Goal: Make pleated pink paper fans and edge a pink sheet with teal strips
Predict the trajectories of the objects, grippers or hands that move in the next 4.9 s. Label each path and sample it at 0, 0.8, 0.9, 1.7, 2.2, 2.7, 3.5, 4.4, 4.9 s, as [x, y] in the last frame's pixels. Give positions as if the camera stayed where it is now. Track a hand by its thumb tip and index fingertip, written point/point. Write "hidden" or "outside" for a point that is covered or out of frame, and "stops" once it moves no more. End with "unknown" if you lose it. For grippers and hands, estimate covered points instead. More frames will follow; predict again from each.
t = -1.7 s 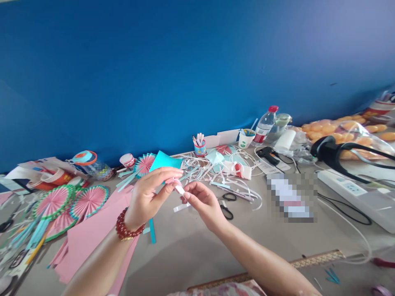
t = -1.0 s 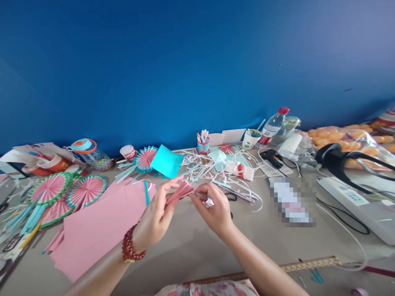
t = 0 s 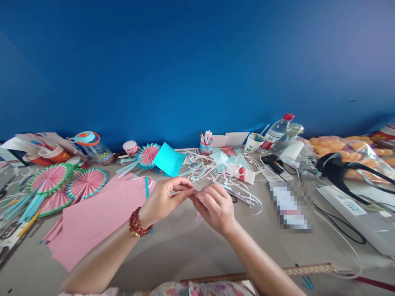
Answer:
small pleated pink paper fan: [190, 195] [182, 202] [182, 203] [185, 200] [184, 192] [180, 192] [185, 191] [188, 194] [188, 195]
left hand: [194, 190]/[194, 189] [198, 188]/[191, 193] [198, 189]/[190, 193] [195, 191]/[189, 192] [191, 185]/[187, 186] [188, 181]/[185, 182] [191, 183]/[188, 188] [189, 196]/[196, 189] [190, 197]/[195, 192]
right hand: [195, 196]/[195, 200] [195, 198]/[193, 204] [194, 200]/[193, 204] [194, 199]/[193, 202] [190, 199]/[191, 205] [183, 210]/[185, 214] [189, 192]/[195, 197] [195, 193]/[198, 196] [197, 196]/[197, 198]

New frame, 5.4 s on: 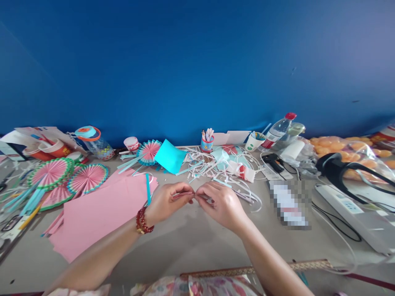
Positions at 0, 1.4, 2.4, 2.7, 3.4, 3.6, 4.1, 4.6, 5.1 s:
small pleated pink paper fan: [184, 194] [191, 192] [191, 201] [189, 203] [193, 206] [193, 206] [186, 195] [182, 195] [188, 201]
roll of white double-sided tape: hidden [209, 201] [214, 203] [213, 204] [210, 209] [210, 207] [208, 206] [207, 207] [200, 214]
left hand: [193, 195]/[193, 198] [186, 190]/[191, 178] [196, 208]/[194, 185] [191, 206]/[196, 187] [189, 210]/[199, 192] [190, 211]/[195, 202] [183, 200]/[186, 195] [181, 197]/[182, 194] [186, 203]/[186, 194]
right hand: [199, 195]/[198, 200] [205, 203]/[205, 189] [202, 201]/[208, 189] [200, 202]/[207, 187] [201, 207]/[203, 198] [205, 206]/[208, 200] [216, 198]/[216, 186] [211, 199]/[210, 189] [193, 206]/[196, 191]

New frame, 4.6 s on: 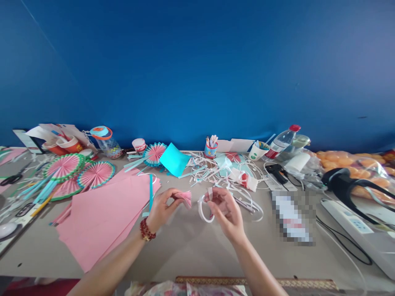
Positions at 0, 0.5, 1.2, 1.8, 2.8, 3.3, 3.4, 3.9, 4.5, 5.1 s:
roll of white double-sided tape: [207, 209] [200, 216] [205, 213] [200, 208] [218, 214] [202, 262] [201, 264] [205, 229] [227, 206] [226, 168]
left hand: [183, 198]/[183, 196] [187, 204]/[188, 195] [184, 197]/[186, 194] [178, 189]/[182, 182] [210, 210]/[213, 209] [207, 238]/[210, 248] [205, 241]/[209, 253] [198, 221]/[206, 212] [175, 233]/[186, 226] [207, 260]/[210, 230]
right hand: [211, 202]/[211, 192] [193, 207]/[197, 193] [201, 206]/[201, 192] [209, 201]/[206, 191] [235, 214]/[231, 197] [244, 200]/[235, 195] [243, 197]/[233, 195] [228, 232]/[226, 222] [244, 222]/[243, 219] [233, 178]/[236, 176]

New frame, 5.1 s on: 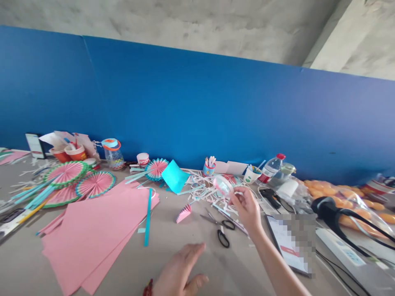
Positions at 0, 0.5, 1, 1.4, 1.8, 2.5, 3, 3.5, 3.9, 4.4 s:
small pleated pink paper fan: [184, 214] [184, 214] [184, 214] [184, 214] [181, 208] [176, 198] stops
square pink paper sheet: hidden [107, 218] [101, 215] [109, 191] [204, 253] [200, 287] [191, 264] [187, 251] stops
teal paper sheet: [175, 177] [175, 177] [175, 177] [175, 177] [175, 177] [175, 177] [175, 177] [175, 176] [177, 146] [160, 155]
left hand: [205, 281]/[209, 248] [148, 245]/[155, 241] [125, 220]/[126, 209] [105, 207]/[104, 199] outside/[219, 295] [174, 195]/[169, 184] [174, 279]/[184, 248] [163, 189]/[162, 182] [165, 155]/[164, 155] [148, 160]/[145, 163]
right hand: [231, 194]/[234, 193] [217, 188]/[216, 184] [207, 239]/[205, 242] [205, 240]/[200, 234] [230, 279]/[219, 261] [239, 285]/[221, 278] [217, 251]/[209, 239] [207, 252]/[200, 239] stops

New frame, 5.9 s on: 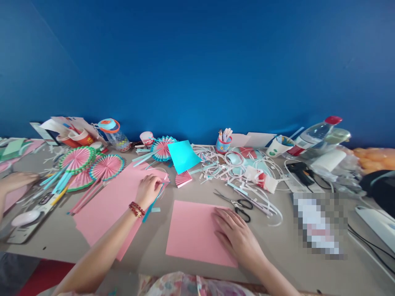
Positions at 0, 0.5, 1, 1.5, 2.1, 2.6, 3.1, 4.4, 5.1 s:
teal paper sheet: [183, 156] [183, 156] [183, 156] [183, 156] [183, 157] [155, 144] [156, 149] stops
long teal paper strip: [154, 200] [178, 213] [194, 212] [169, 180] [160, 172] stops
teal paper strip: [185, 155] [185, 155] [185, 155] [185, 155] [185, 155] [185, 155] [184, 155] [222, 181] [206, 187]
teal paper strip: hidden hidden hidden hidden hidden hidden hidden [198, 193] [211, 196]
left hand: [160, 184]/[160, 184] [184, 203]/[185, 205] [180, 218]/[181, 218] [150, 181]/[152, 181] [177, 166]/[173, 170] [147, 146]/[148, 151] [165, 168]/[166, 170] [185, 199]/[190, 201] [198, 192]/[200, 193]
right hand: [219, 230]/[213, 216] [203, 214]/[204, 194] [219, 199]/[221, 205] [216, 206]/[215, 213] [215, 213]/[214, 219] [212, 193]/[210, 198] [182, 164]/[183, 159] [242, 178]/[239, 170] [227, 192]/[225, 193]

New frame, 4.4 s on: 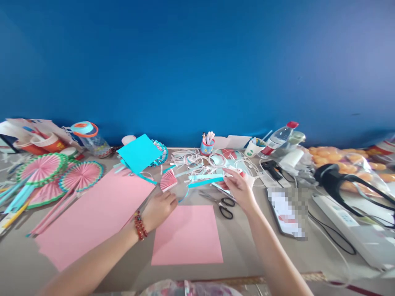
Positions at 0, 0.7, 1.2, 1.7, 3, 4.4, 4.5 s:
roll of white double-sided tape: [217, 160] [217, 160] [217, 160] [217, 160] [231, 151] [225, 173] [222, 175]
teal paper strip: [206, 182] [190, 189] stops
teal paper strip: [184, 196] [196, 197] [187, 202] [189, 202] [185, 204] stops
left hand: [172, 203]/[176, 205] [184, 195]/[186, 196] [180, 200]/[183, 200] [176, 209]/[180, 205] [182, 219]/[186, 222] [193, 160]/[193, 149] [203, 163]/[203, 155]
right hand: [223, 178]/[221, 170] [211, 192]/[209, 193] [201, 210]/[193, 204] [206, 205]/[199, 203] [240, 149]/[237, 148] [237, 166]/[237, 173] [233, 167]/[233, 174]

